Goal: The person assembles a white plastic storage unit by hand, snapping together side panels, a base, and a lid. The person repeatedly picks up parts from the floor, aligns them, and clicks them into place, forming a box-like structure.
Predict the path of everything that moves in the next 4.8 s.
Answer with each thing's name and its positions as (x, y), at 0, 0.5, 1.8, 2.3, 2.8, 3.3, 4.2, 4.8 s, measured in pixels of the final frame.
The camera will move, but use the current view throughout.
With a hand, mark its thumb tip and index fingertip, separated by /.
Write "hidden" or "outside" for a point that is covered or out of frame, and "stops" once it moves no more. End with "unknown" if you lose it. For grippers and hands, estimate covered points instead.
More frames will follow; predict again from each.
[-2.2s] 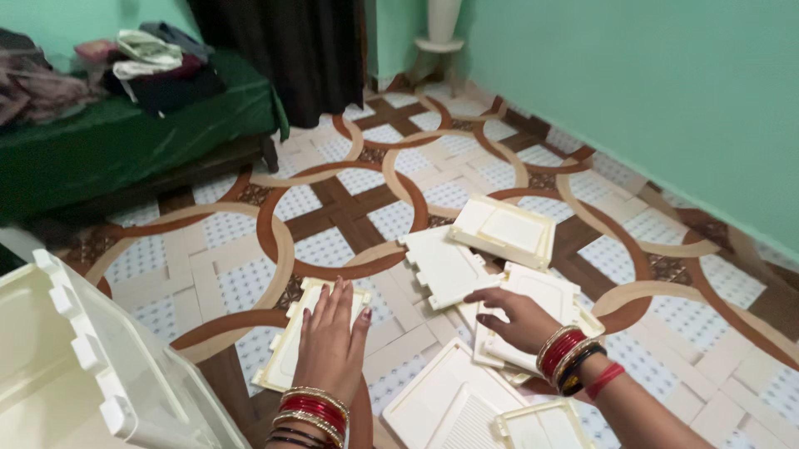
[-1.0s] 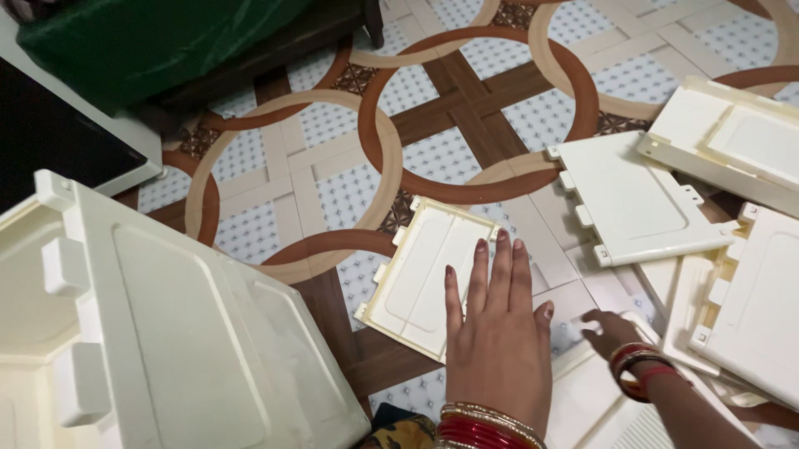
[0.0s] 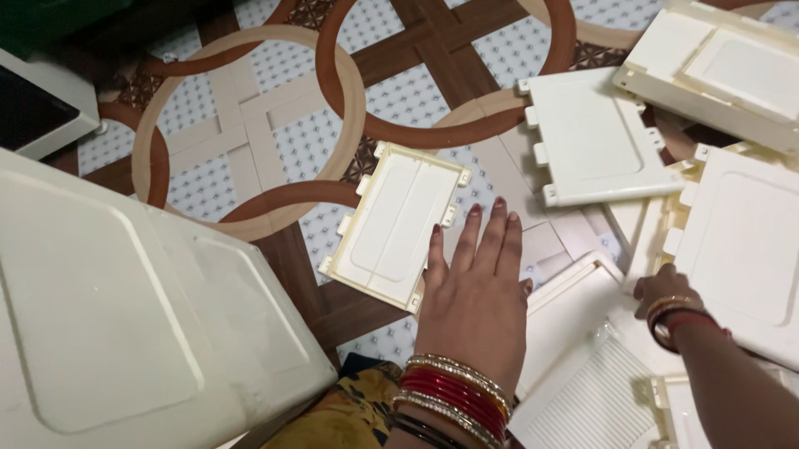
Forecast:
white plastic tray-shaped lid panel: hidden hidden (739, 249) (739, 249) (716, 259) (754, 258) outside hidden
white side panel with tabs: (743, 249) (691, 278) (544, 392) (544, 392) (544, 392) (544, 392) (544, 392) hidden
ribbed white drawer front with handle: hidden (791, 264) (758, 412) outside outside outside outside hidden
left hand: (522, 278)/(508, 215) (534, 281)/(519, 219) (558, 300)/(545, 244) (544, 321)/(538, 262) (531, 329)/(527, 271) (524, 325)/(521, 264) (490, 347)/(482, 289) (102, 359)/(227, 279)
right hand: (637, 317)/(634, 293) (584, 318)/(572, 294) (652, 414)/(672, 410) (666, 355)/(665, 367) (708, 320)/(702, 333) (762, 333)/(759, 342) outside outside

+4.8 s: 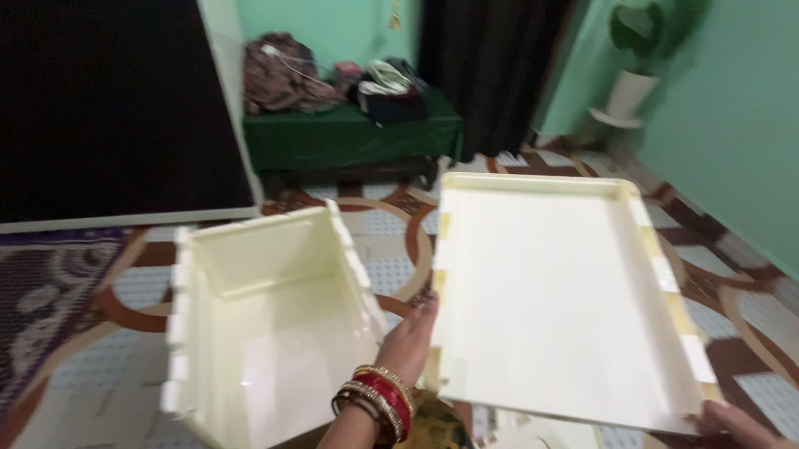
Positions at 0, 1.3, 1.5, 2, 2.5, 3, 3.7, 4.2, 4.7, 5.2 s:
white plastic tray-shaped lid panel: (556, 299) (281, 266) (284, 274) (283, 281) (283, 287) (288, 289) (283, 288) (284, 289) (281, 299) (295, 299)
left hand: (429, 301)/(428, 305) (211, 317)/(189, 287) (219, 323)/(192, 294) (213, 333)/(192, 302) (215, 339)/(194, 309) (205, 325)/(206, 308) (191, 325)/(188, 306) (201, 333)/(195, 311) (201, 338)/(199, 325) (214, 253)/(183, 236)
right hand: (702, 375)/(693, 374) (399, 290)/(403, 295) (398, 298)/(404, 299) (396, 303)/(401, 300) (397, 308)/(403, 306) (401, 308)/(407, 306) (397, 305)/(403, 306) (397, 313)/(402, 308) (390, 316)/(396, 316) (348, 243)/(360, 205)

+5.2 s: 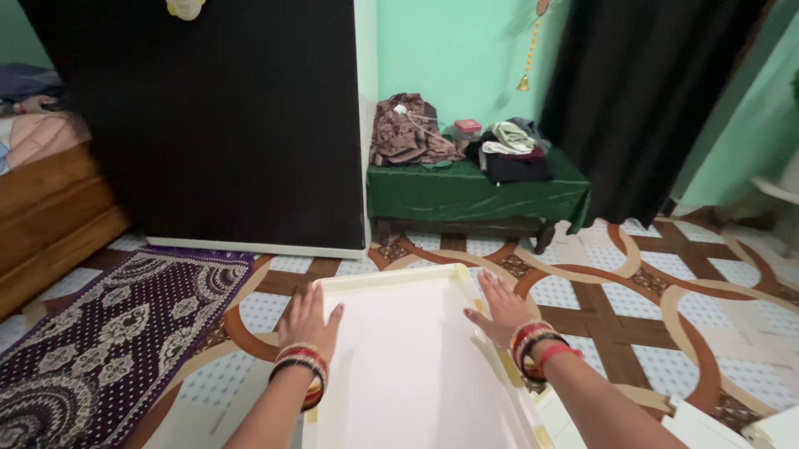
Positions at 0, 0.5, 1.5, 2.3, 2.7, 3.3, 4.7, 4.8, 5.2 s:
white plastic tray-shaped lid panel: (409, 368) (409, 373) (408, 370) (406, 367) (408, 374) (401, 362) (395, 363) (394, 357) (398, 349)
left hand: (341, 305)/(315, 283) (347, 304)/(321, 276) (339, 375)/(316, 340) (331, 378)/(305, 346) (327, 391)/(309, 359) (326, 377)/(300, 344) (455, 447)/(433, 423) (371, 426)/(310, 409) (308, 426)/(282, 401)
right hand: (467, 312)/(483, 272) (439, 310)/(463, 266) (481, 362)/(497, 321) (481, 365)/(499, 325) (480, 380)/(501, 337) (511, 368)/(517, 338) (501, 406)/(511, 406) (498, 395)/(511, 391) (493, 383)/(508, 396)

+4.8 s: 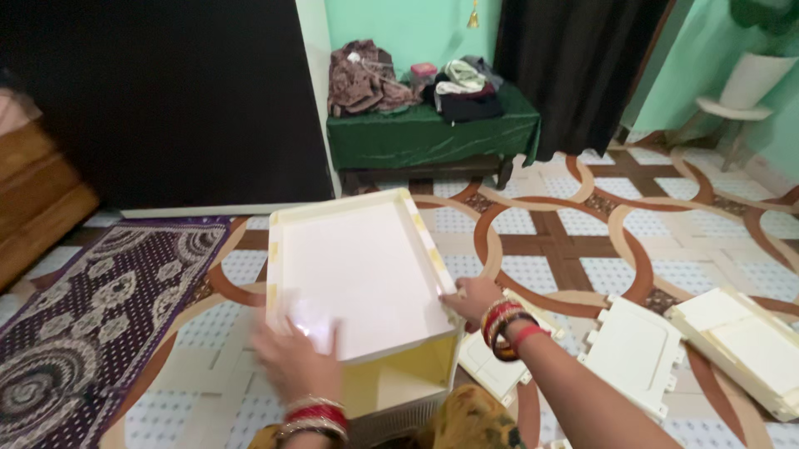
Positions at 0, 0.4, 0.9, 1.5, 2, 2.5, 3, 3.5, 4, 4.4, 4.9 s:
white plastic tray-shaped lid panel: (356, 277) (359, 271) (380, 278) (379, 272) (378, 272) (378, 271) (379, 269) (378, 269) (377, 273) (377, 280) (368, 281)
white plastic storage unit body: (381, 380) (364, 384) (396, 365) (397, 364) (393, 365) (390, 365) (391, 362) (393, 361) (394, 365) (396, 382) (382, 393)
left hand: (336, 327)/(282, 318) (288, 340)/(263, 324) (291, 278)/(243, 233) (329, 356)/(349, 346) (349, 366)/(359, 351) (356, 372)/(360, 352) (363, 366)/(360, 339) (358, 364)/(326, 327) (370, 378)/(327, 330) (336, 386)/(311, 338) (299, 390)/(296, 355)
right hand: (444, 296)/(458, 294) (442, 289)/(457, 300) (384, 341)/(394, 369) (378, 381)/(376, 382) (373, 380)/(372, 380) (375, 378)/(374, 382) (377, 378)/(378, 384) (405, 365)/(401, 359) (392, 378)/(390, 359) (485, 327)/(477, 318) (480, 304)/(479, 282)

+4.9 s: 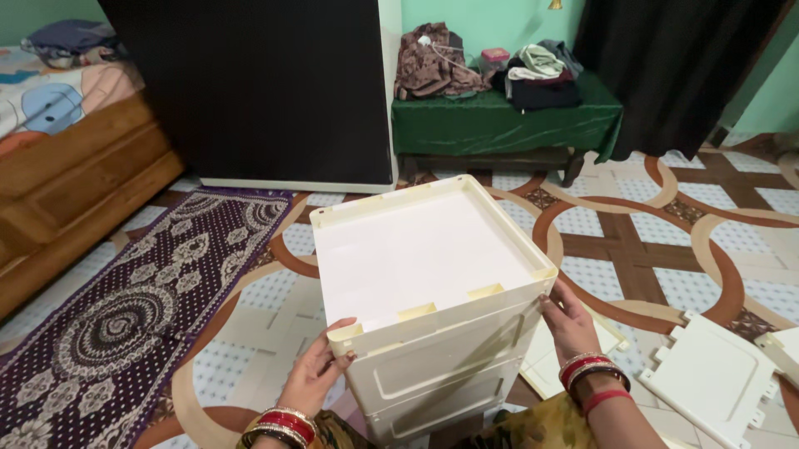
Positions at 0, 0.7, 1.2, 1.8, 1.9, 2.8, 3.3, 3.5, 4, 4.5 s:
white plastic tray-shaped lid panel: (427, 259) (428, 257) (430, 255) (431, 256) (431, 255) (431, 256) (430, 254) (433, 253) (444, 253) (455, 256)
left hand: (353, 356)/(352, 323) (356, 340)/(347, 318) (352, 338)/(365, 341) (358, 327)/(375, 339) (357, 327)/(374, 342) (348, 322)/(370, 323) (346, 314)/(372, 318) (349, 316)/(373, 318) (406, 331)/(416, 326) (476, 339)/(476, 334)
right hand: (542, 297)/(542, 275) (546, 295)/(547, 279) (550, 297)/(547, 281) (553, 300)/(550, 285) (551, 300)/(550, 286) (569, 273)/(556, 273) (526, 301)/(564, 309) (462, 328)/(535, 313) (500, 316)/(554, 280) (538, 293)/(532, 292)

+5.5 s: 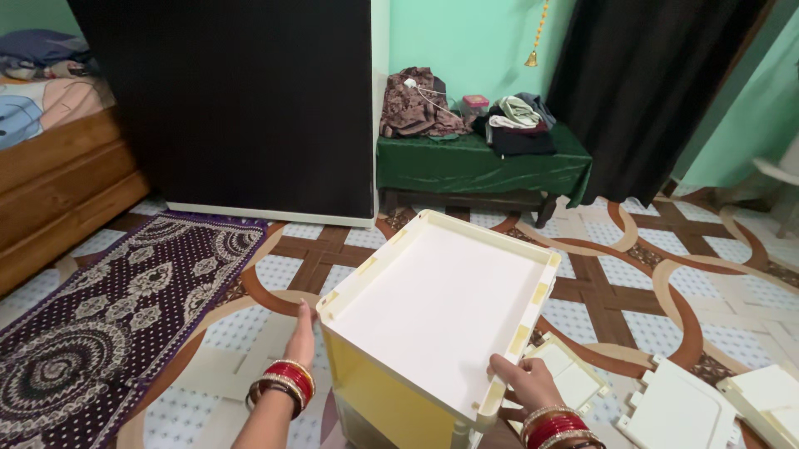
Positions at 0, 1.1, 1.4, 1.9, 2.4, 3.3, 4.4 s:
white plastic tray-shaped lid panel: (443, 309) (463, 301) (460, 300) (443, 311) (435, 334) (400, 327) (384, 323)
white plastic storage unit body: (406, 402) (438, 407) (441, 418) (401, 410) (420, 448) (390, 433) (397, 431)
left hand: (302, 296)/(310, 296) (400, 400)/(401, 391) (411, 382)/(394, 336) (441, 427)/(422, 399) (393, 285)/(350, 265) (309, 301)/(288, 310) (299, 302)/(281, 312)
right hand: (493, 358)/(509, 365) (529, 284)/(537, 287) (532, 285)/(541, 279) (509, 272)/(522, 257) (469, 256)/(463, 236) (576, 311)/(575, 294) (499, 386)/(494, 363)

